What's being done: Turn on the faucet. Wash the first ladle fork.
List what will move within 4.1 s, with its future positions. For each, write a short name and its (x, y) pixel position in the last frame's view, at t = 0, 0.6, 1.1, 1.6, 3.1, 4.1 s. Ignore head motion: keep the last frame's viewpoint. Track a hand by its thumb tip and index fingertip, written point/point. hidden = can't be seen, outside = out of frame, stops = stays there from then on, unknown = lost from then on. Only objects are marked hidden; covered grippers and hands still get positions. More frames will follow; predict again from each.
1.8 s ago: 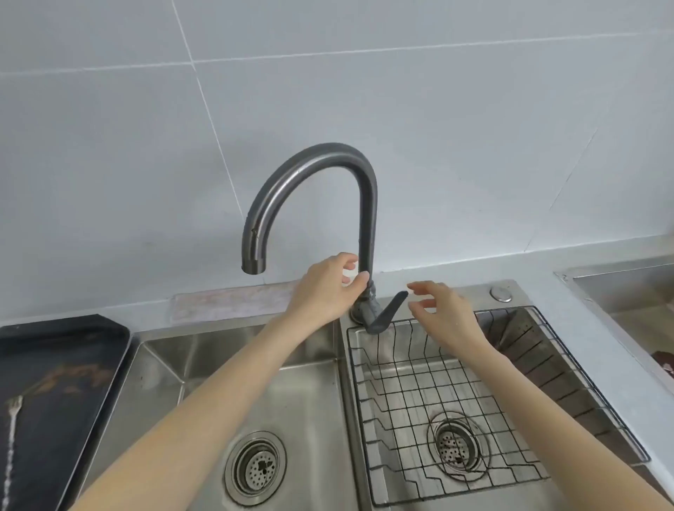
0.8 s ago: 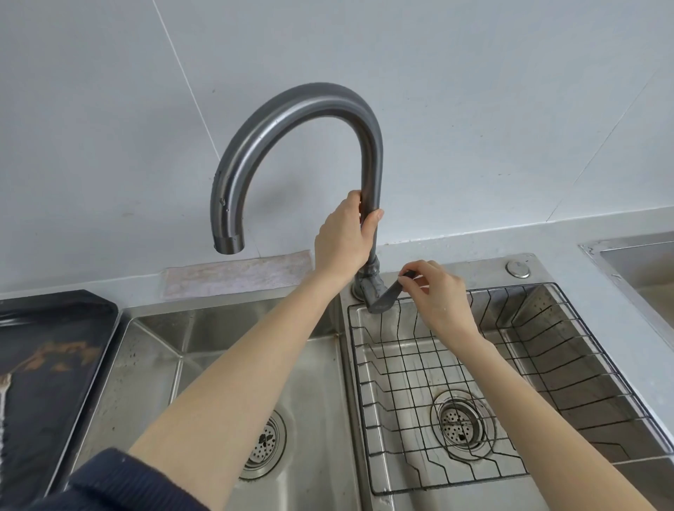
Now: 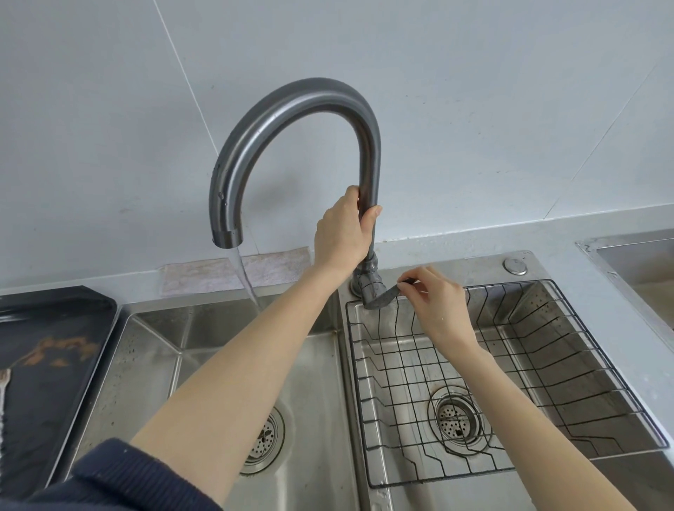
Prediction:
twisted metal ladle fork: (2, 406) (2, 406) (2, 406) (2, 406) outside outside
left hand: (377, 202)/(360, 201) (374, 237)/(358, 200) (337, 365)/(323, 304) (170, 454)/(168, 393) outside outside/(8, 435)
right hand: (403, 282)/(400, 283) (397, 296)/(401, 260) (366, 375)/(375, 308) (234, 455)/(246, 386) outside/(9, 499) outside/(10, 492)

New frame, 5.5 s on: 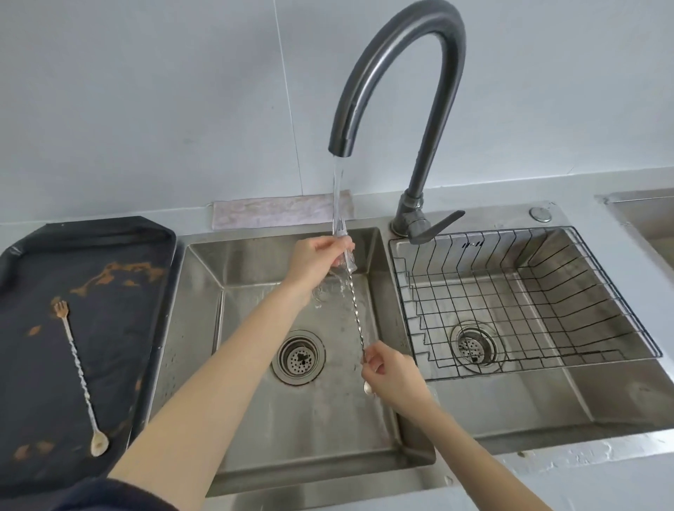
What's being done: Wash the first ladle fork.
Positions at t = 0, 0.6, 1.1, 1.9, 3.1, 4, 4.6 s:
twisted metal ladle fork: (354, 303) (357, 309) (357, 308) (307, 266) (289, 269) (296, 266) (339, 253)
left hand: (349, 236)/(354, 241) (350, 230)/(358, 231) (349, 220)/(357, 226) (301, 247)/(315, 246) (280, 275)/(290, 266) (296, 271)/(304, 266) (342, 256)/(351, 255)
right hand: (364, 366)/(361, 365) (369, 369)/(364, 368) (368, 364)/(362, 364) (346, 299)/(350, 300) (331, 240)/(329, 236) (356, 220)/(336, 227) (353, 207)/(337, 218)

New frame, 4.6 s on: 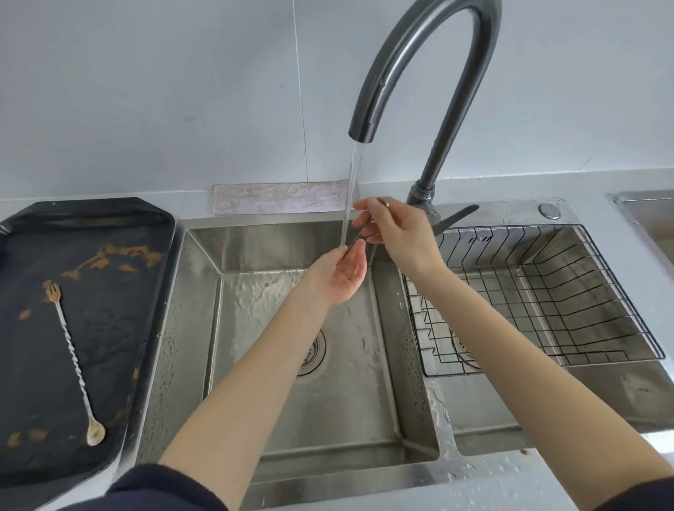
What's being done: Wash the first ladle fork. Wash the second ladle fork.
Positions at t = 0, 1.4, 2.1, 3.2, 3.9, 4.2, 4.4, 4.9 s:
twisted metal ladle fork: (351, 245) (338, 243) (322, 315) (330, 351) (327, 356) stops
left hand: (350, 248)/(360, 248) (338, 224)/(342, 230) (316, 300)/(315, 294) (325, 342)/(333, 339) (291, 352)/(289, 325) (238, 339)/(232, 301) (200, 339)/(196, 296) (67, 345)/(74, 311)
right hand: (367, 198)/(350, 208) (348, 255)/(346, 253) (325, 316)/(324, 316) (340, 354)/(331, 352) (317, 360)/(320, 330) (281, 358)/(285, 316) (249, 357)/(256, 312) (105, 370)/(122, 348)

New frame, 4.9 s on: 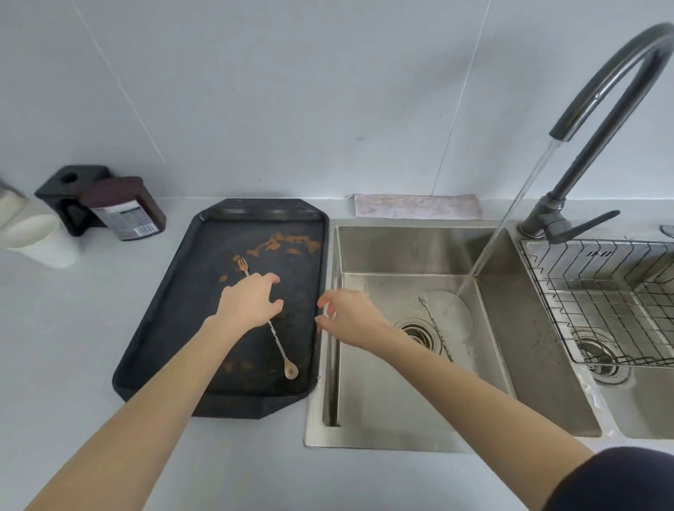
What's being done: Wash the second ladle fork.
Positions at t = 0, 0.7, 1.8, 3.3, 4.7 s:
twisted metal ladle fork: (269, 321) (269, 320) (327, 277) (498, 288) (495, 268)
left hand: (281, 295)/(278, 273) (274, 314)/(261, 326) (330, 277)/(331, 272) (517, 219)/(519, 230) (490, 196)/(497, 196)
right hand: (317, 314)/(319, 303) (278, 339)/(287, 336) (327, 320)/(326, 309) (508, 335)/(486, 329) (508, 311)/(498, 318)

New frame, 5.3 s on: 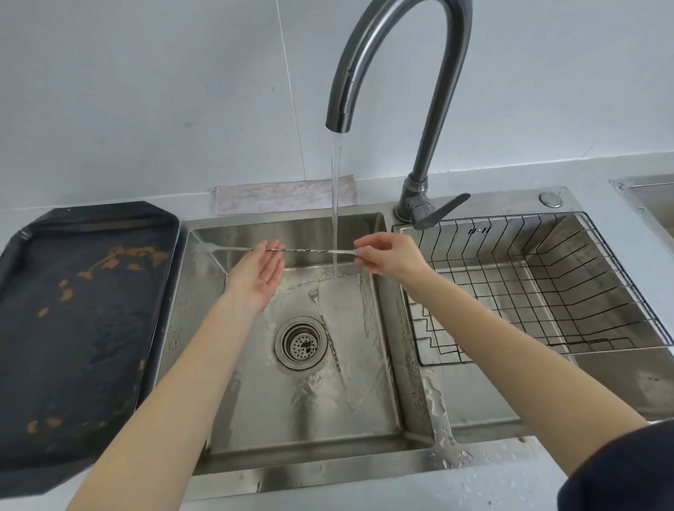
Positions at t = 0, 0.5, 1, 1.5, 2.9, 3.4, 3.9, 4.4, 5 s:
twisted metal ladle fork: (289, 250) (280, 257) (297, 250) (325, 235) (331, 254) (309, 251) (292, 307) (305, 351) (305, 359)
left hand: (269, 245)/(272, 244) (268, 265)/(272, 264) (290, 256)/(299, 255) (320, 239)/(331, 236) (327, 211)/(337, 212) (311, 255)/(320, 252) (296, 314)/(298, 308) (306, 353)/(303, 343) (302, 360)/(301, 352)
right hand: (358, 250)/(352, 244) (334, 216)/(324, 218) (339, 194)/(322, 202) (358, 189)/(344, 197) (340, 317)/(343, 321) (332, 301)/(327, 304) (316, 349)/(308, 344) (316, 372)/(311, 371) (315, 376)/(309, 375)

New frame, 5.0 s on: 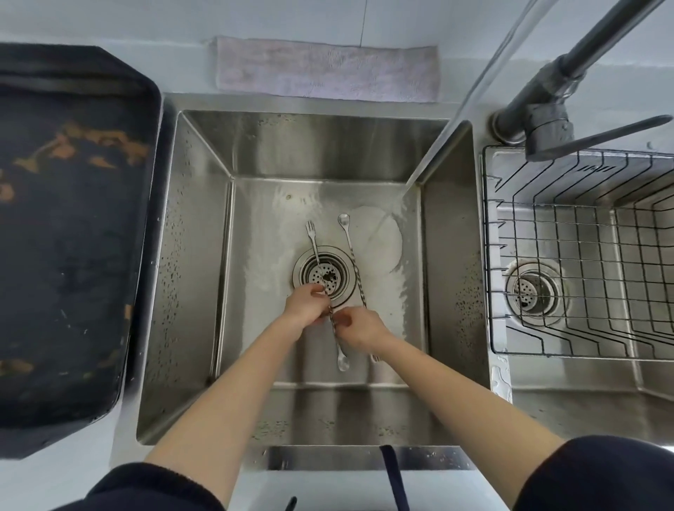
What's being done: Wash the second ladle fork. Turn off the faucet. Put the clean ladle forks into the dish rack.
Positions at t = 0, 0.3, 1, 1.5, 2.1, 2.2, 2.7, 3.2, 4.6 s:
dark metal faucet lever: (598, 138) (598, 138) (598, 138) (598, 138) (599, 140) (592, 142) (593, 141) (596, 135) (621, 142)
left hand: (326, 301)/(323, 289) (324, 291)/(321, 283) (378, 270)/(372, 241) (518, 227)/(507, 184) outside outside outside outside (325, 229)/(319, 197)
right hand: (341, 323)/(331, 317) (352, 314)/(342, 298) (428, 296)/(418, 263) (573, 243)/(550, 218) (667, 115)/(657, 93) (660, 113)/(648, 98) (655, 107)/(643, 103) (653, 94)/(640, 89) (424, 253)/(416, 224)

